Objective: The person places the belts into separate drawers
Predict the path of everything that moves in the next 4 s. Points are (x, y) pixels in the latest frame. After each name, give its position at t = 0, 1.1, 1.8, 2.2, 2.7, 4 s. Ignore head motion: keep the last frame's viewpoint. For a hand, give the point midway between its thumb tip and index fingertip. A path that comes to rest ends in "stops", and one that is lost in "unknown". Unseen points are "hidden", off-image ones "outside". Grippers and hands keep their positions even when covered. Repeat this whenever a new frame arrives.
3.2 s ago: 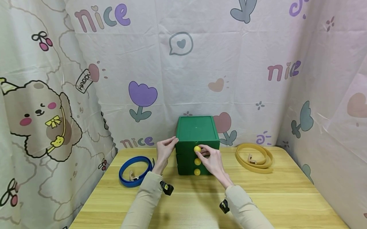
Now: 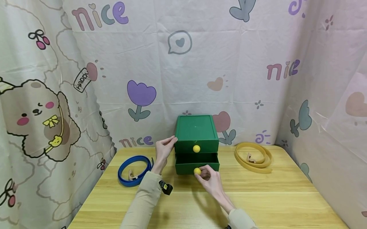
green drawer with yellow knob: (197, 167) (197, 171) (198, 174) (198, 175) (198, 177) (198, 179)
right hand: (193, 175) (193, 182) (193, 187) (193, 188) (194, 191) (195, 196)

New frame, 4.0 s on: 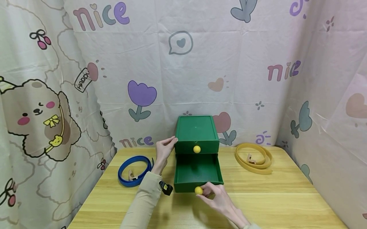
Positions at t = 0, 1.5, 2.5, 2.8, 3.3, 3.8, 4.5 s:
right hand: (195, 197) (228, 178) (249, 164) (249, 165) (248, 165) (248, 169) (250, 169)

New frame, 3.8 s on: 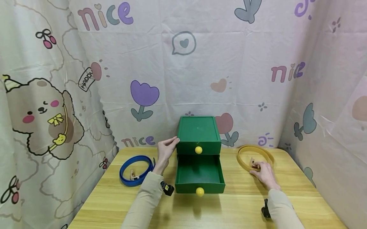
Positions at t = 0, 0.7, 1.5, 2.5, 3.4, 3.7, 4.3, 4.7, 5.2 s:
coiled yellow belt: (255, 159) (254, 158) (251, 157) (248, 155) (239, 164) (235, 166) (218, 171) (208, 171) (201, 168)
right hand: (250, 170) (252, 170) (251, 167) (252, 168) (250, 176) (246, 177) (227, 184) (214, 182) (205, 177)

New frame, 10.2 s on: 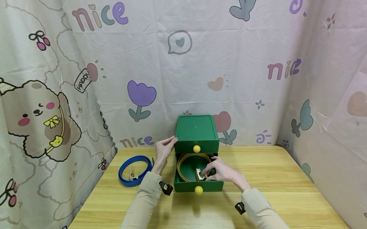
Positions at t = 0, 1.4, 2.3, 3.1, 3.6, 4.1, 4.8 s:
green drawer with yellow knob: (198, 183) (198, 183) (198, 183) (198, 182) (198, 182) (197, 178) (197, 174)
right hand: (201, 180) (200, 171) (196, 190) (196, 195) (196, 193) (196, 189) (195, 183)

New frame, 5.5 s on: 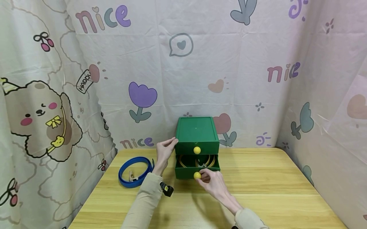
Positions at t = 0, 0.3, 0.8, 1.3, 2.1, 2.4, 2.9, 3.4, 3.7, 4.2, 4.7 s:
green drawer with yellow knob: (197, 171) (197, 170) (197, 168) (197, 165) (197, 162) stops
left hand: (173, 139) (173, 139) (173, 139) (173, 139) (173, 139) (173, 139) (173, 139) (173, 139) (170, 139) (171, 158) (190, 174)
right hand: (194, 179) (194, 178) (194, 176) (194, 172) (193, 167) (194, 166) (193, 165) (195, 164) (203, 155) (214, 136) (212, 136)

